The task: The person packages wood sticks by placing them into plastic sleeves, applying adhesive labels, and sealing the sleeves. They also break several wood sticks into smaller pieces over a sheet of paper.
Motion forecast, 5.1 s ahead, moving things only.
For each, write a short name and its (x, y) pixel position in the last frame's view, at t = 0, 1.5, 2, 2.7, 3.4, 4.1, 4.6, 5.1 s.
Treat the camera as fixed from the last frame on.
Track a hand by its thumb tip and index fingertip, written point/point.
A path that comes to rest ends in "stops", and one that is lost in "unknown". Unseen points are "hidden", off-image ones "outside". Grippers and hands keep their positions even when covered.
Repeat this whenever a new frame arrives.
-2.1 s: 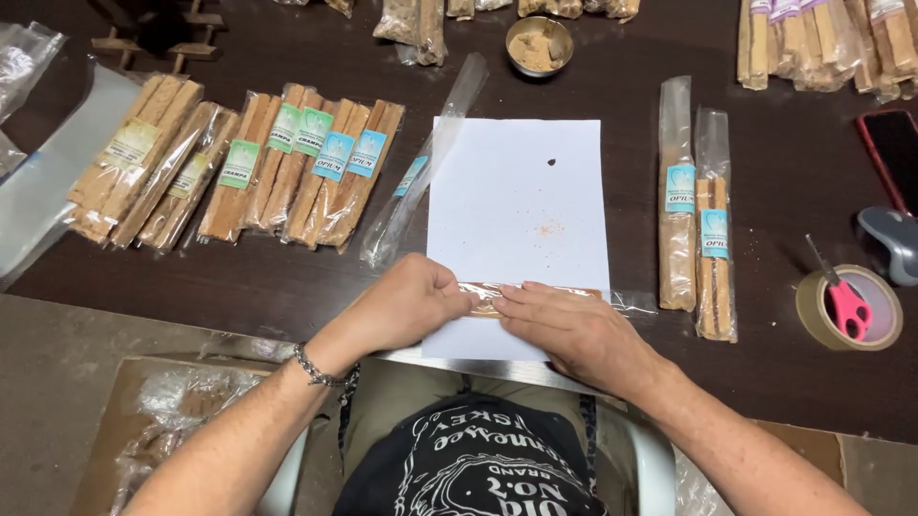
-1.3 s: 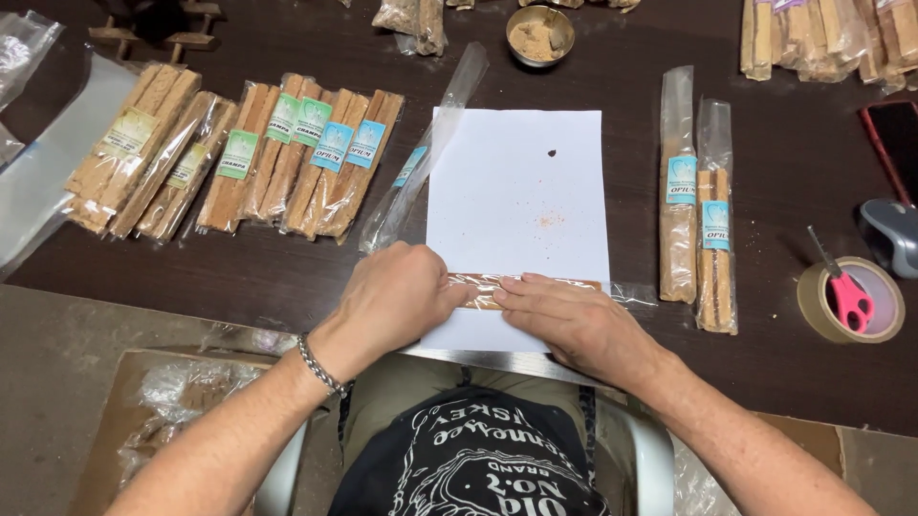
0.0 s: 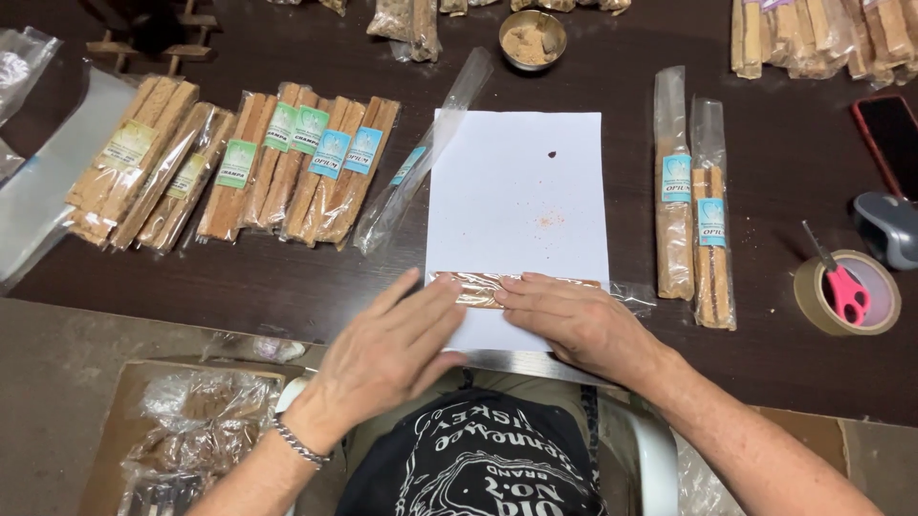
plastic-wrapped pack of wood sticks: (516, 292) (523, 287) (517, 285) (512, 288) (519, 279) (516, 277) (506, 274) (501, 269)
white sheet of paper: (516, 229) (516, 229) (516, 229) (516, 229) (532, 216) stops
left hand: (467, 358)/(467, 309) (493, 309)/(497, 304) (486, 301)/(488, 294) (575, 313)/(581, 321) (618, 353)/(602, 330) (589, 317)/(589, 326) (556, 300)/(544, 313) (542, 294)/(540, 304)
right hand: (521, 322)/(502, 317) (629, 314)/(627, 287) (629, 325)/(633, 317) (612, 305)/(619, 286) (627, 322)/(630, 319) (605, 322)/(592, 292) (567, 294)/(559, 295) (565, 353)/(567, 325)

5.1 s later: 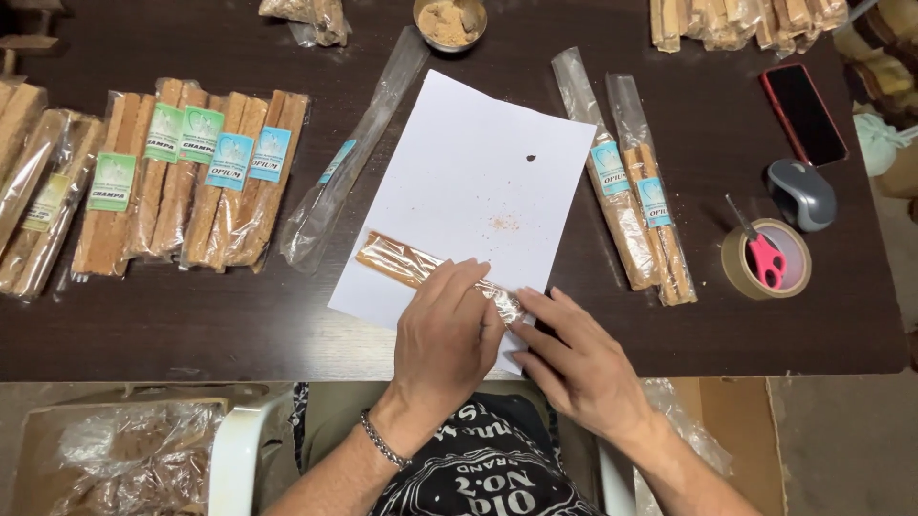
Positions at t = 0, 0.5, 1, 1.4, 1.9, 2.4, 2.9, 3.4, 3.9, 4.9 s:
small piece of clear tape: hidden hidden hidden hidden (227, 442) (255, 398) (252, 416) (257, 394) (333, 363) (487, 298)
left hand: (484, 301)/(483, 311) (476, 303)/(484, 303) (466, 299)/(479, 310) (460, 363)/(462, 364) (201, 447)/(237, 452) (248, 416)/(262, 417) (235, 438)/(243, 430) (247, 420)/(256, 411) (424, 400)/(413, 423) (480, 288)/(458, 310)
right hand: (514, 358)/(514, 328) (514, 348)/(502, 324) (509, 349)/(493, 323) stops

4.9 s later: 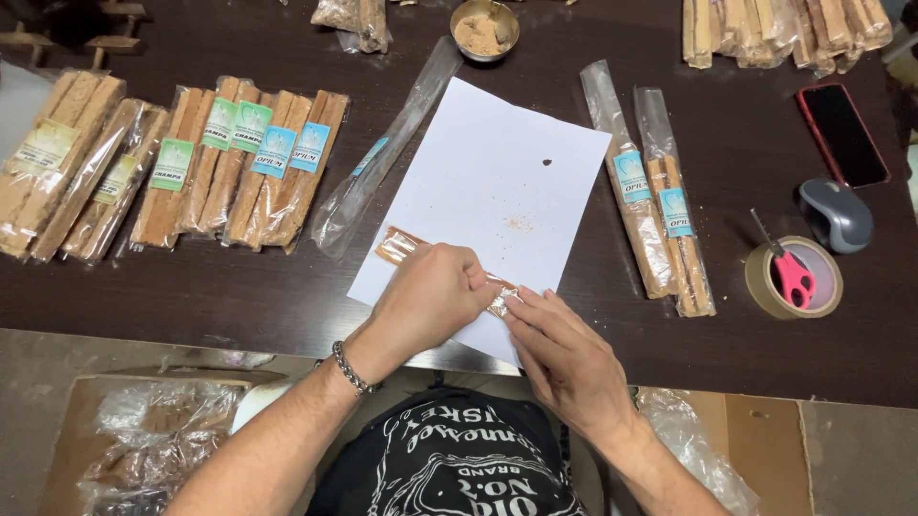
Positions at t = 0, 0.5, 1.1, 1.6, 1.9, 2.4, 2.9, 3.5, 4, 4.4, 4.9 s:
plastic-wrapped pack of wood sticks: (452, 275) (454, 274) (455, 273) (458, 274) (457, 272) (464, 272) (449, 202) (453, 308) (476, 313) (402, 280) (415, 289)
left hand: (491, 285)/(469, 304) (457, 287)/(459, 310) (478, 351)/(523, 309) (450, 305)/(483, 271) (449, 328)/(495, 289) (433, 276)/(501, 248) (445, 234)/(471, 165) (438, 258)/(496, 246) (473, 311)/(446, 343) (397, 326)/(404, 315) (407, 304)/(394, 248)
right hand: (513, 342)/(500, 323) (512, 343)/(499, 321) (519, 346)/(508, 333) (518, 350)/(522, 301) (503, 386)/(499, 312) (577, 344)/(580, 295) (577, 344)/(581, 284) (435, 383)/(417, 365) (449, 388)/(435, 375) (487, 389)/(475, 337) (590, 350)/(585, 319)

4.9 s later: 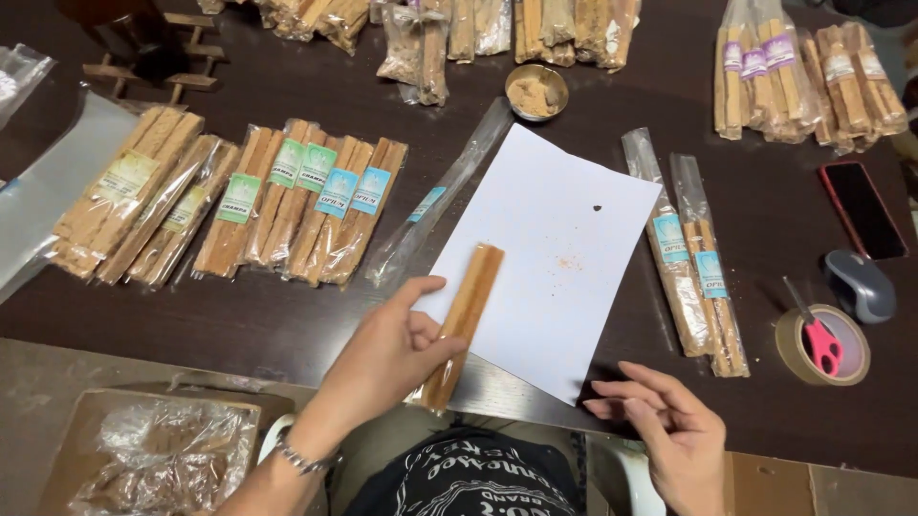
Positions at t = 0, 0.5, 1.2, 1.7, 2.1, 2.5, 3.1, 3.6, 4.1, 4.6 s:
empty clear plastic sleeve: (440, 191) (438, 192) (507, 186) (567, 122) (544, 156) (536, 163) stops
blue adhesive label: (426, 204) (422, 211) (483, 256) (550, 171) (547, 150) (541, 164) (548, 168) (548, 177) stops
left hand: (461, 344)/(447, 288) (397, 246)/(394, 267) (488, 317)/(434, 244) (549, 210)/(553, 209) (546, 200)/(550, 191) (544, 204)/(548, 199) (557, 194)/(561, 188) (546, 199)/(552, 181) stops
right hand: (630, 399)/(623, 368) (611, 373)/(586, 337) (494, 232)/(479, 219) (595, 137)/(637, 72) (553, 177)/(565, 145) (552, 177)/(560, 151) (569, 174)/(578, 145) (564, 183)/(588, 144) (564, 180)/(588, 148) (573, 173)/(600, 132)

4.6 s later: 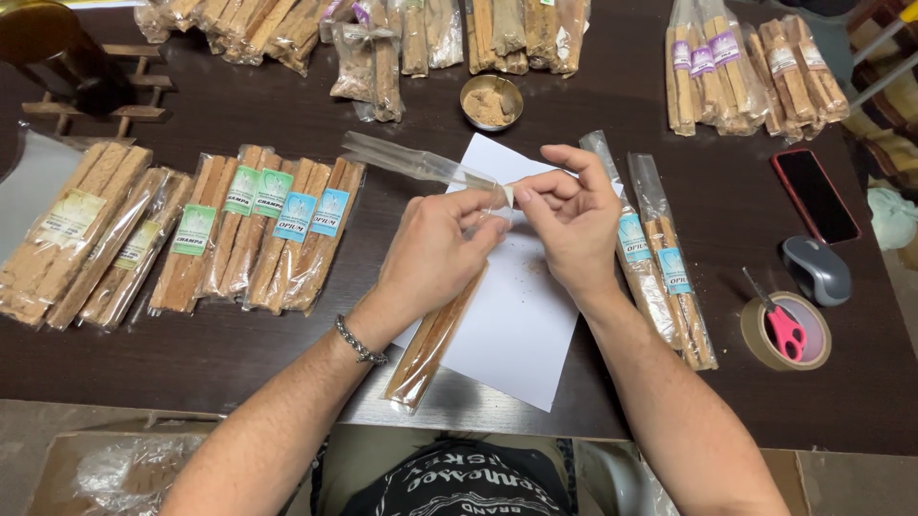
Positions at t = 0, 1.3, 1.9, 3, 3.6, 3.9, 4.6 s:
empty clear plastic sleeve: (489, 186) (491, 187) (492, 196) (487, 203) stops
left hand: (494, 217)/(500, 197) (497, 223)/(501, 202) (492, 228)/(497, 201) (476, 244)/(484, 208) (470, 247)/(484, 209) stops
right hand: (523, 190)/(545, 149) (518, 184)/(511, 198) (520, 183)/(516, 203) (500, 203)/(503, 211) (506, 198)/(510, 207) (509, 196)/(512, 205) (514, 188)/(517, 198)

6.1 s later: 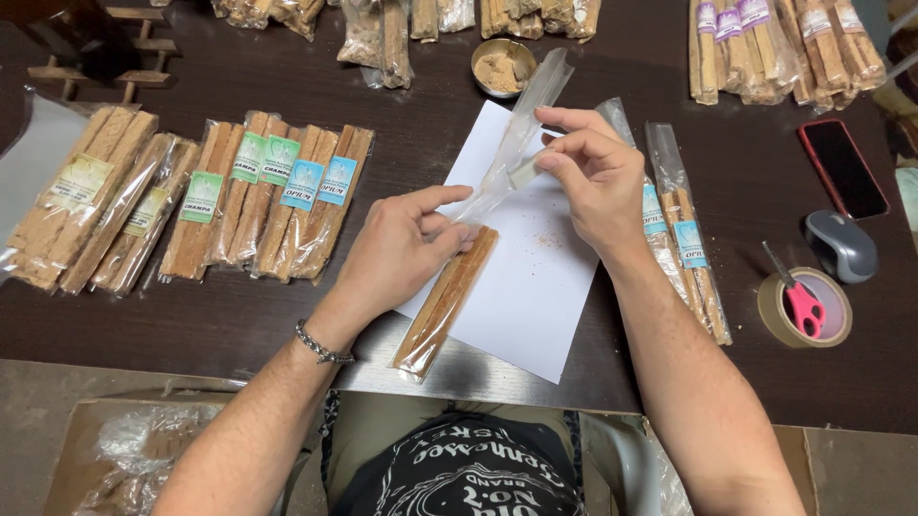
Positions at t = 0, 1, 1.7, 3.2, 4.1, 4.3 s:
empty clear plastic sleeve: (496, 176) (495, 180) (491, 182) (465, 181) stops
blue adhesive label: (525, 173) (523, 180) (526, 176) (494, 240) (452, 305) (454, 291)
left hand: (458, 230)/(471, 193) (450, 236)/(456, 200) (449, 239)/(454, 201) (486, 241)/(490, 293) (430, 289)/(422, 322) (440, 272)/(427, 303)
right hand: (534, 150)/(539, 159) (541, 157)/(544, 165) (543, 154)/(548, 160) (510, 249)/(526, 237) (483, 269)/(453, 263) (516, 268)/(496, 247)

